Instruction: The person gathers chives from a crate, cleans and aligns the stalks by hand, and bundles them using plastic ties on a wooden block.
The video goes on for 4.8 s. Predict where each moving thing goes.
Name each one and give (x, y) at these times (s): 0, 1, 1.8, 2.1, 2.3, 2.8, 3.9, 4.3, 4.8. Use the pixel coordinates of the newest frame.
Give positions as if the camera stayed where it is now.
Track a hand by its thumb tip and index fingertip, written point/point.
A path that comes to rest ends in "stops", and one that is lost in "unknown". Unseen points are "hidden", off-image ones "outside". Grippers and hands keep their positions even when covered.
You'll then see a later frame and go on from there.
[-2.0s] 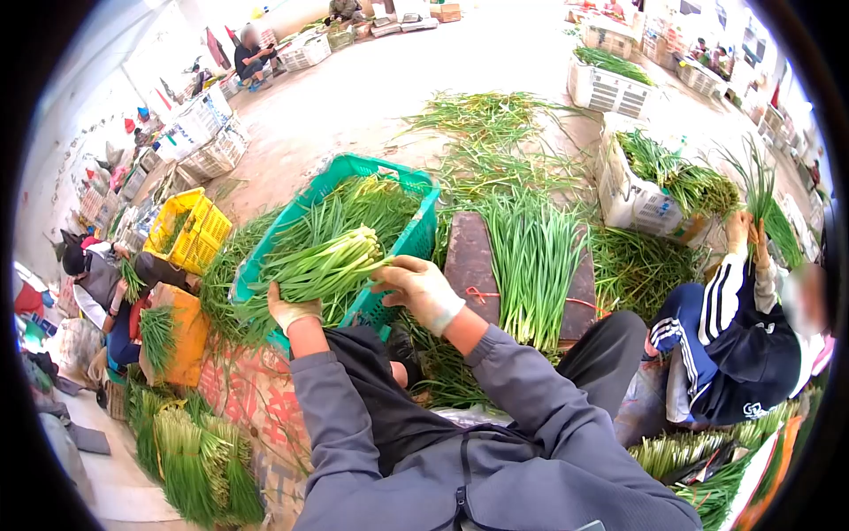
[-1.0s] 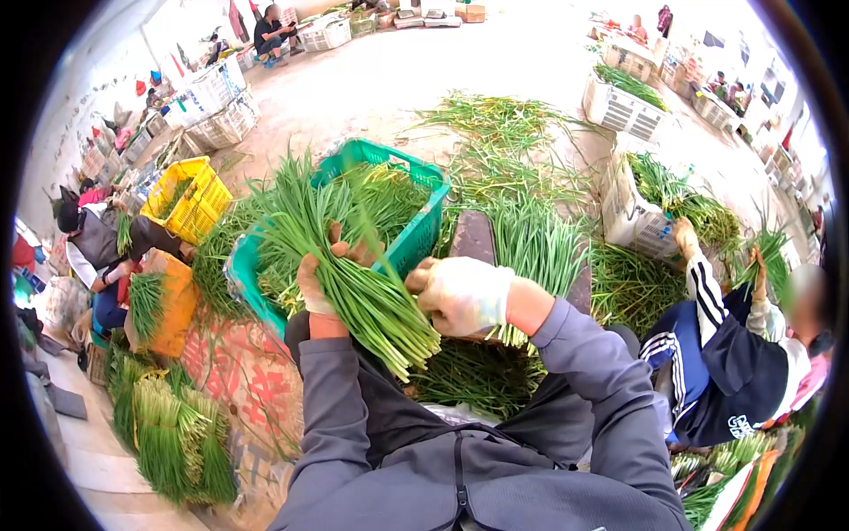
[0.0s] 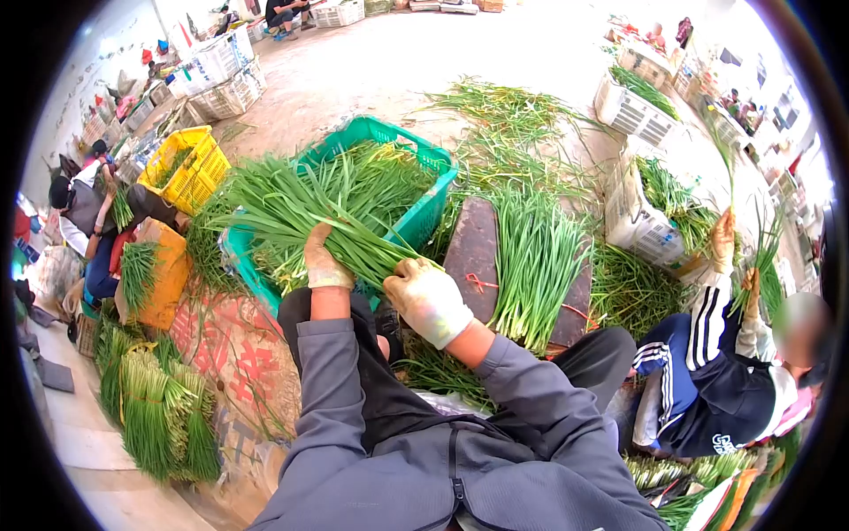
handful of green chives: (334, 232) (329, 246) (321, 250) (333, 248) (324, 252) (327, 264) (320, 269) (326, 274) (316, 272)
left hand: (325, 220)/(333, 213) (299, 223)/(307, 208) (284, 227)/(296, 219) (302, 224)/(313, 215) (291, 228)/(302, 220) (286, 237)/(297, 203) (269, 249)/(281, 207) (279, 247)/(291, 206) (268, 246)/(277, 206)
right hand: (392, 295)/(396, 288) (418, 304)/(400, 290) (454, 357)/(464, 348) (405, 307)/(403, 290) (432, 354)/(428, 347) (467, 291)/(467, 280) (457, 353)/(458, 344) (436, 328)/(432, 331) (658, 333)/(653, 327)

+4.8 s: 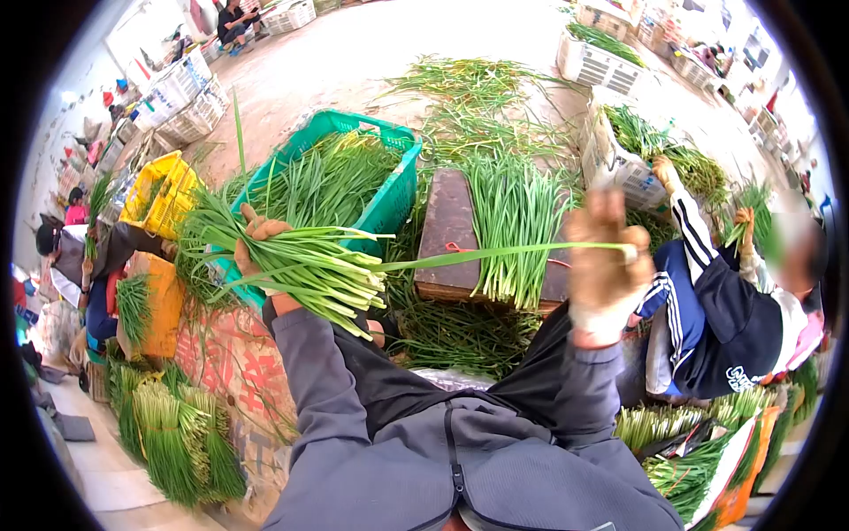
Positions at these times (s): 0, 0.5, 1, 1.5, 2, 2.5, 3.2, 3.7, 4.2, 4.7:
handful of green chives: (289, 260) (304, 259) (292, 255) (310, 250) (290, 246) (293, 241) (328, 242) (521, 182) hidden hidden
large bundle of green chives: (515, 228) (515, 228) (515, 228) (515, 228) (515, 228) (515, 228) (515, 228) (515, 228) (522, 217) (534, 219)
left hand: (240, 243)/(244, 204) (264, 230)/(275, 189) (245, 233)/(251, 200) (260, 226)/(268, 197) (244, 233)/(253, 214) (252, 227)/(262, 211) (294, 212)/(309, 186) (526, 188)/(530, 195) (501, 246)/(474, 252) (540, 265)/(491, 243)
right hand: (637, 256)/(630, 251) (382, 289)/(376, 270) (463, 344)/(455, 334) (405, 273)/(407, 276) (560, 219)/(545, 210) (486, 207)/(479, 202) (435, 296)/(463, 210) (509, 264)/(538, 237) (506, 253)/(542, 247) (525, 282)/(542, 269)

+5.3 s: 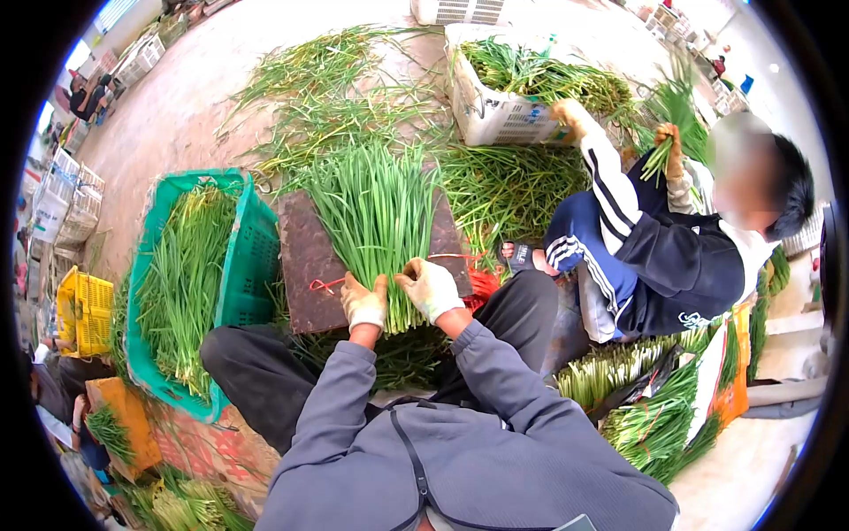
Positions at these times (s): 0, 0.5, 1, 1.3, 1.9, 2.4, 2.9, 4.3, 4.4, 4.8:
red plastic tie: (325, 284) (325, 284) (325, 284) (325, 284) (325, 284) (325, 284) (325, 284) (442, 259) (442, 260) (444, 266)
left hand: (383, 278)/(344, 274) (389, 274)/(344, 273) (395, 282)/(344, 274) (398, 281)/(343, 274) (410, 291)/(342, 272) (409, 293)/(344, 274) (410, 292)/(345, 271) (325, 272)/(326, 272) (327, 273)/(327, 274) (333, 275)/(341, 282)
right hand: (399, 276)/(410, 274) (396, 283)/(393, 269) (398, 272)/(409, 270) (404, 275)/(405, 271) (426, 363)/(419, 357) (401, 202)/(398, 205) (457, 297)/(454, 286) (455, 245)/(455, 244) (460, 248)/(460, 247) (476, 252)/(470, 254)

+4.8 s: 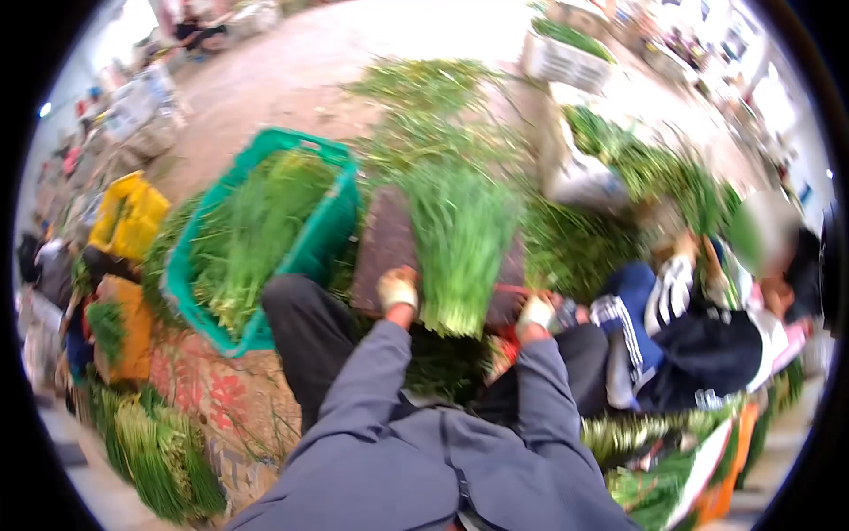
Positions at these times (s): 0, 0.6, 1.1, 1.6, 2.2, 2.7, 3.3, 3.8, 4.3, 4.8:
large bundle of green chives: (459, 248) (464, 244) (459, 244) (456, 239) (453, 233) (448, 233) (400, 239) (402, 241) (404, 242) (436, 184)
red plastic tie: (509, 289) (437, 270) (432, 270) hidden hidden (423, 250) (385, 261) (392, 265) (394, 271) (411, 257)
left hand: (409, 267)/(413, 276) (433, 262)/(428, 263) (430, 265)/(427, 264) (428, 266)/(434, 267) (435, 259)/(432, 258) (439, 300)/(404, 262) (405, 281)/(412, 273) (404, 286)/(412, 281) (404, 289)/(411, 277) (421, 291)/(427, 238)
right hand: (537, 288)/(532, 288) (437, 275)/(443, 277) (431, 276)/(436, 278) (426, 272)/(429, 270) (434, 272)/(434, 267) (417, 269)/(418, 269) (451, 268)/(460, 263) (420, 306)/(424, 312) (414, 308)/(421, 301) (422, 264)/(428, 235)

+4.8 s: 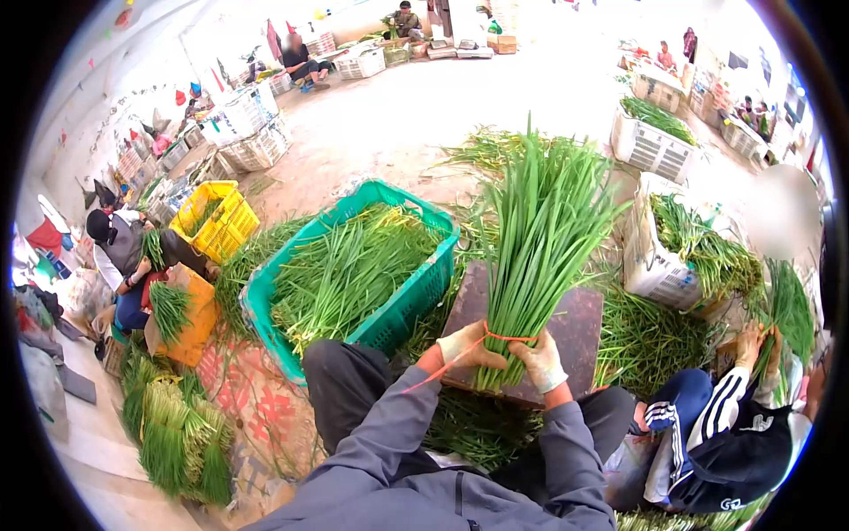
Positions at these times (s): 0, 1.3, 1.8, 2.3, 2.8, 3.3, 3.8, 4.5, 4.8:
large bundle of green chives: (533, 272) (533, 321) (541, 312) (550, 330) (549, 330) (535, 296) (702, 477) hidden hidden
red plastic tie: (501, 337) (496, 334) (500, 325) (506, 315) (534, 360) (569, 420) (606, 491) hidden hidden
left hand: (504, 370)/(518, 323) (485, 368)/(474, 327) (500, 380)/(482, 342) (484, 372)/(485, 343) (503, 379)/(497, 332) (497, 344)/(485, 326) (599, 528)/(652, 473) (586, 381)/(614, 336) (576, 358)/(606, 314)
right hand: (510, 345)/(519, 319) (513, 362)/(514, 364) (491, 343)/(493, 337) (501, 326)/(501, 348) (500, 363)/(504, 371) (502, 355)/(497, 353) (614, 517)/(652, 481) unknown

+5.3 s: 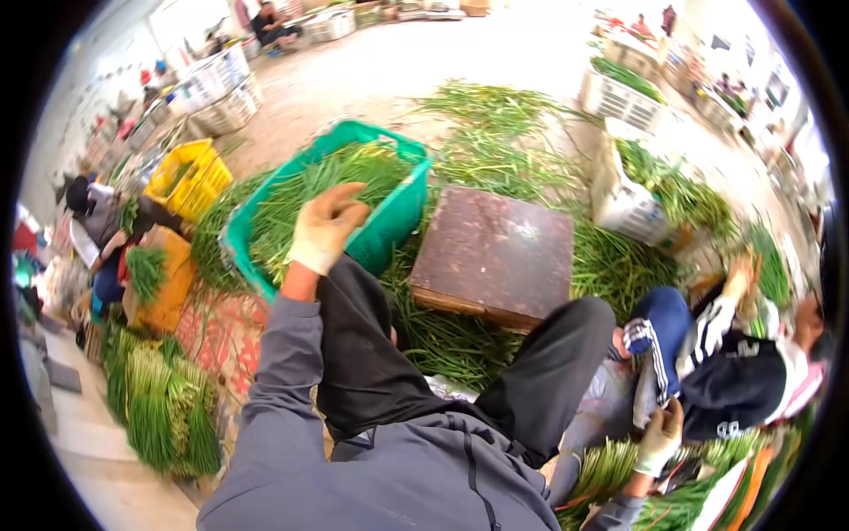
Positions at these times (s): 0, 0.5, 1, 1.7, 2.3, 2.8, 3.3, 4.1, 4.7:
handful of untrimmed green chives: hidden hidden hidden (312, 223) (287, 204) (312, 206) (306, 196) (484, 256) (449, 266)
left hand: (361, 210)/(361, 189) (308, 239)/(283, 228) (284, 242)/(281, 227) (304, 276)/(287, 236) (278, 231)/(276, 220) (306, 252)/(302, 229) (316, 260)/(313, 244) (411, 243)/(414, 252) (440, 246)/(465, 258)
right hand: (657, 413)/(671, 399) (501, 312)/(499, 291) (490, 332)/(489, 317) (482, 330)/(482, 318) (298, 222)/(306, 240) (291, 227)/(304, 242) (306, 209)/(303, 223) (481, 289)/(470, 294) (454, 337)/(461, 315)

